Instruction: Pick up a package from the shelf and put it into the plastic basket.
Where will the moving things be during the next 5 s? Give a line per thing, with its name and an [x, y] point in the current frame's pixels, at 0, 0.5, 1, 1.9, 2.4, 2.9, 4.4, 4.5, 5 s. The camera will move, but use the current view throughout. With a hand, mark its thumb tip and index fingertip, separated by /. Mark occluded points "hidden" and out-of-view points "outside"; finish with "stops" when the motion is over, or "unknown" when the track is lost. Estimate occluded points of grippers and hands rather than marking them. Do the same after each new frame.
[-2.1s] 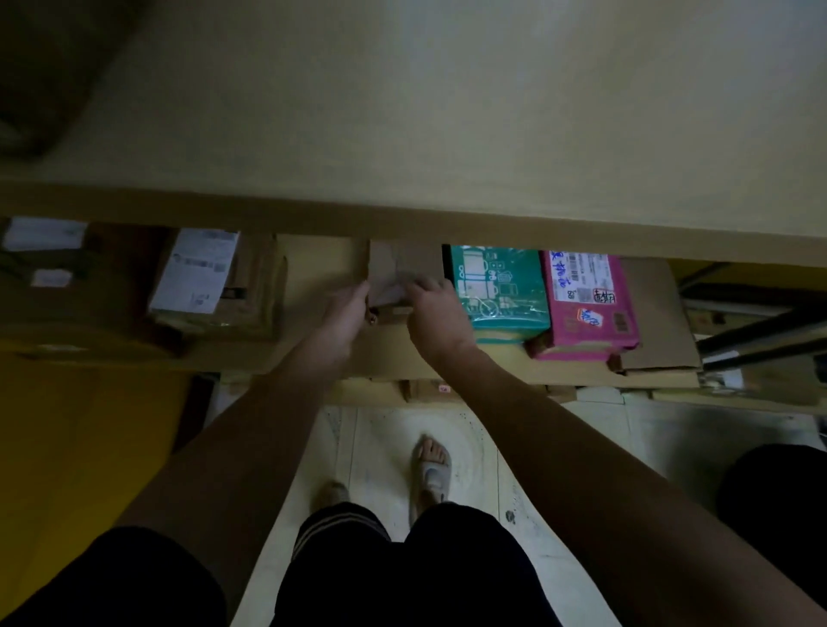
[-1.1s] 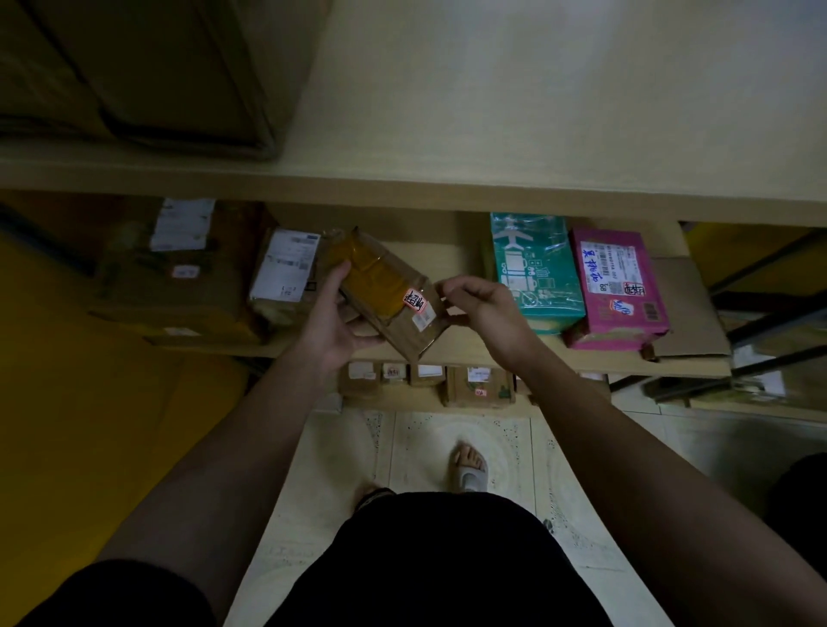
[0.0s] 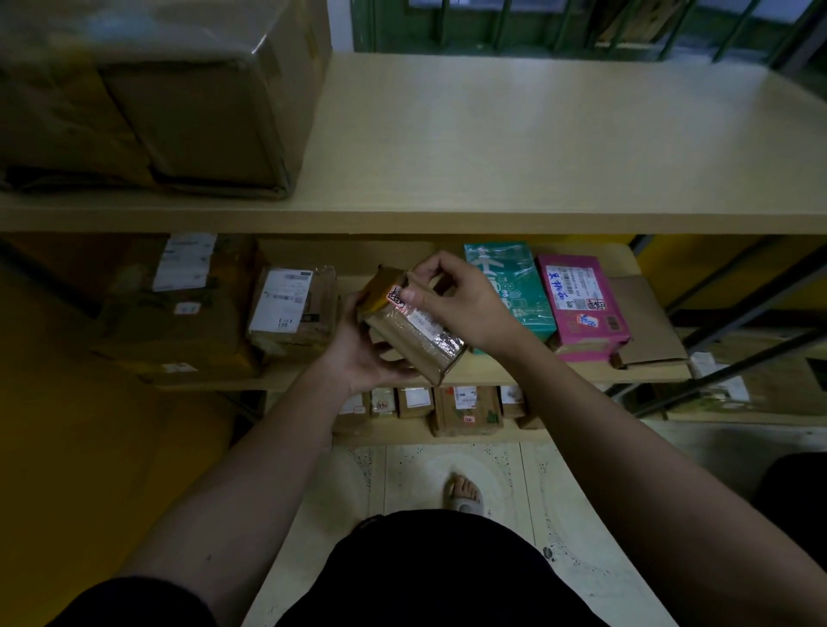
small brown cardboard box: [411, 323] [388, 326] [444, 374] hidden hidden hidden hidden hidden hidden
left hand: [373, 292]/[409, 313] [330, 307]/[373, 316] [361, 372]/[362, 358] unknown
right hand: [401, 289]/[415, 286] [433, 306]/[423, 306] [473, 340]/[462, 346] unknown

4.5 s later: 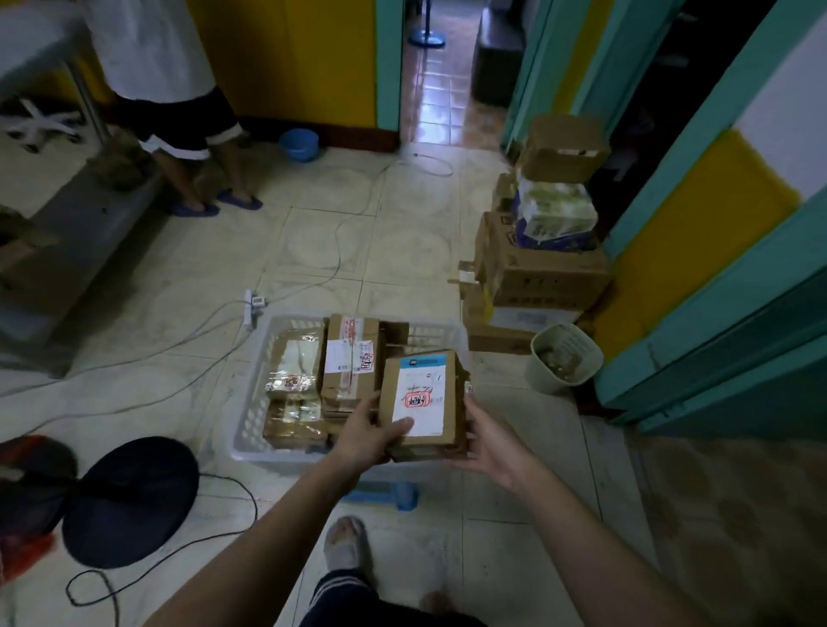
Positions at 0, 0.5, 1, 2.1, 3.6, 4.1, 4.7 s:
small brown cardboard box: [424, 402] [412, 385] [425, 368] [419, 351] hidden hidden hidden
left hand: [410, 422]/[391, 393] [407, 413]/[389, 401] [423, 405]/[410, 390] [484, 379]/[479, 362] unknown
right hand: [461, 397]/[449, 402] [427, 398]/[426, 397] [441, 390]/[448, 380] [514, 401]/[522, 406] unknown

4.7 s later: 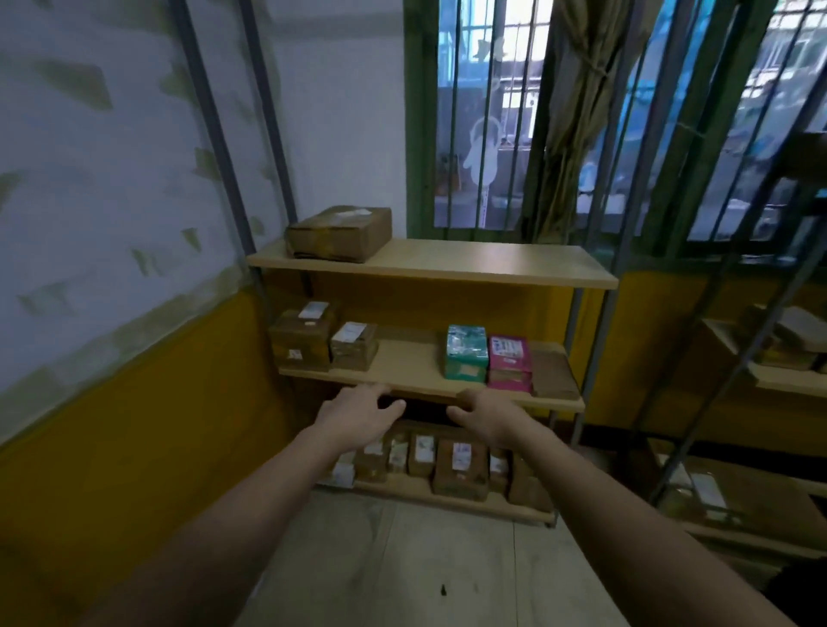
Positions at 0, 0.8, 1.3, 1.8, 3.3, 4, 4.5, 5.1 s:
teal taped box: [465, 353] [465, 353] [466, 355] [455, 366] [420, 346] [371, 358] [308, 403] outside
left hand: [406, 397]/[388, 387] [428, 366]/[429, 366] [455, 354]/[439, 353] [444, 367]/[436, 375] [403, 315]/[405, 330] [358, 333]/[356, 347] [321, 377]/[283, 396] outside
right hand: [445, 408]/[455, 407] [474, 362]/[476, 367] [480, 353]/[477, 351] [466, 368]/[475, 355] [427, 333]/[428, 326] [384, 337]/[380, 332] [345, 371]/[330, 366] outside

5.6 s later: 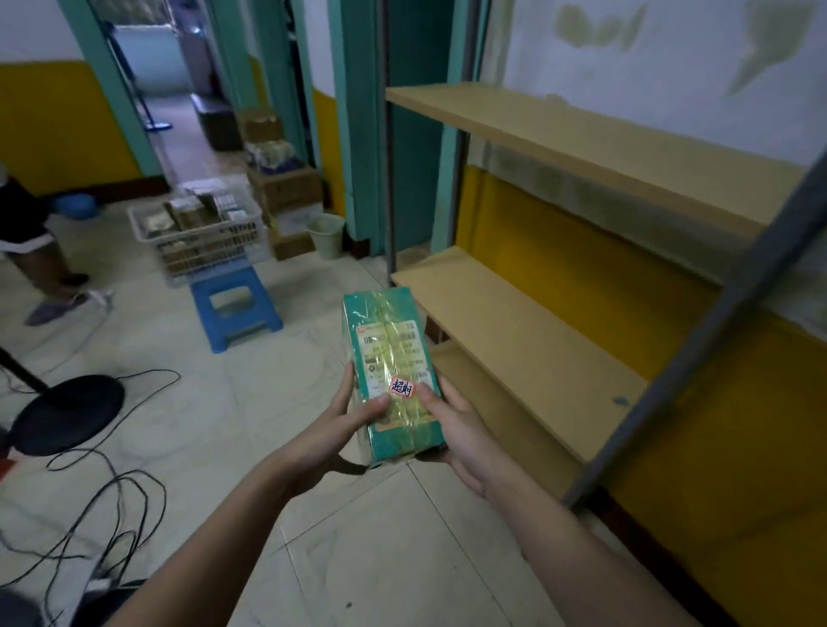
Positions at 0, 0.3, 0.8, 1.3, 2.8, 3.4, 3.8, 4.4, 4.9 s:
teal taped box: [393, 375] [356, 267] [252, 203] [206, 196] [198, 168] [221, 198] [222, 201] [222, 201] [205, 183]
left hand: [389, 398]/[361, 353] [360, 298]/[337, 271] [258, 224]/[241, 213] [203, 214]/[198, 204] [187, 180]/[193, 184] [207, 235]/[212, 233] [201, 224]/[208, 228] [204, 227]/[209, 232] [200, 197]/[203, 207]
right hand: [418, 386]/[410, 367] [371, 283]/[368, 272] [269, 214]/[268, 212] [223, 206]/[231, 212] [227, 175]/[227, 177] [240, 189]/[241, 192] [244, 197]/[245, 199] [242, 197]/[241, 197] [226, 183]/[230, 186]

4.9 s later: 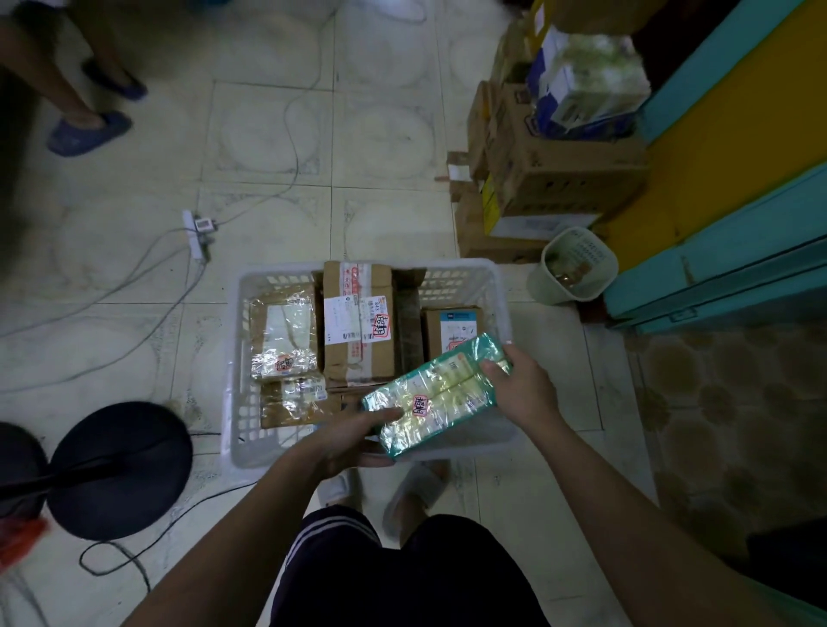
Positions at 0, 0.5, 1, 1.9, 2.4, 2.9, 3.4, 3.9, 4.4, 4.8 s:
teal taped box: [435, 394] [460, 346] [424, 324] [418, 317] stops
left hand: [404, 412]/[400, 416] [445, 397]/[431, 399] [421, 386]/[406, 341] [593, 385]/[575, 344] unknown
right hand: [485, 360]/[487, 350] [455, 364]/[482, 334] [444, 342]/[450, 306] [618, 406]/[603, 403] unknown

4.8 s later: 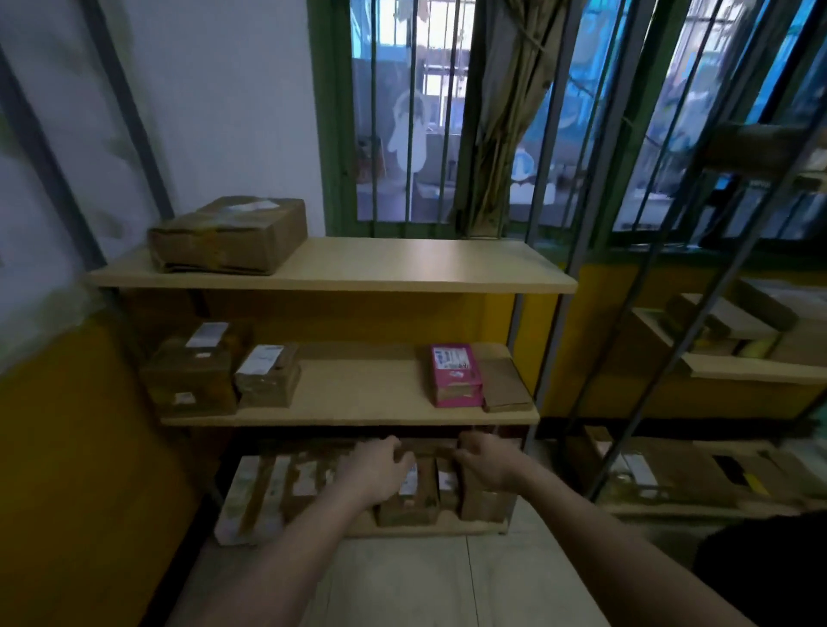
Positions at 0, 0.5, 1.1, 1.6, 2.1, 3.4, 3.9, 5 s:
pink box with white label: [455, 374] [455, 374] [452, 374] [443, 380] [419, 406] outside hidden hidden
left hand: [412, 451]/[397, 443] [437, 393]/[438, 397] [452, 369]/[442, 379] [444, 378]/[423, 380] [419, 399]/[390, 396] outside unknown
right hand: [452, 450]/[454, 453] [486, 391]/[486, 402] [476, 366]/[472, 373] [481, 381]/[480, 379] [448, 377]/[440, 369] outside unknown

